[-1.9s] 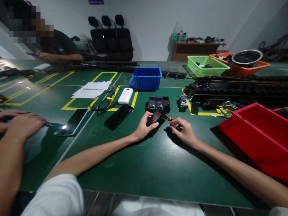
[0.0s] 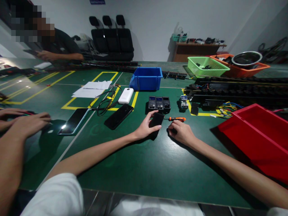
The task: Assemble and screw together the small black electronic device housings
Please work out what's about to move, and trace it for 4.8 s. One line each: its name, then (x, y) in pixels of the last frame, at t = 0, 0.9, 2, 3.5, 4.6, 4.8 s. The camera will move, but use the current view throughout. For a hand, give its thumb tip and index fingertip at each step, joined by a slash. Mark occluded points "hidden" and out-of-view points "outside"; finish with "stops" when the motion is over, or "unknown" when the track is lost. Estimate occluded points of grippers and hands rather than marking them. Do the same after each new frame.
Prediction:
left hand: (161, 127)/(158, 111) (162, 128)/(158, 112) (161, 126)/(159, 111) (163, 130)/(161, 118) stops

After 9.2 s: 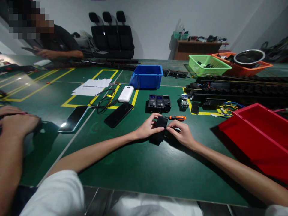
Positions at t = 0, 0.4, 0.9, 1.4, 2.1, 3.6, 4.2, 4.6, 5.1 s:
small black device housing: (161, 124) (161, 124) (161, 124) (160, 123) (151, 117) stops
orange and black screwdriver: (173, 118) (173, 118) (173, 118) (173, 118) (171, 118) (173, 123) stops
left hand: (164, 129)/(162, 117) (164, 130)/(162, 117) (164, 130)/(162, 117) (163, 128)/(161, 117) (159, 122)/(153, 110) (157, 121)/(151, 110) stops
right hand: (168, 129)/(168, 130) (167, 130)/(168, 130) (168, 130)/(168, 131) (167, 129)/(168, 129) (173, 122)/(173, 118) (175, 126)/(173, 124) stops

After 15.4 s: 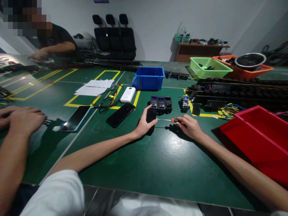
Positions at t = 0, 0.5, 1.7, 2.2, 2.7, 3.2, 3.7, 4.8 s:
right hand: (177, 124)/(175, 120) (177, 124)/(176, 120) (178, 123)/(177, 119) (178, 124)/(177, 120) (178, 124)/(181, 118) (179, 124)/(181, 121) (179, 123)/(179, 120) (179, 123)/(178, 121)

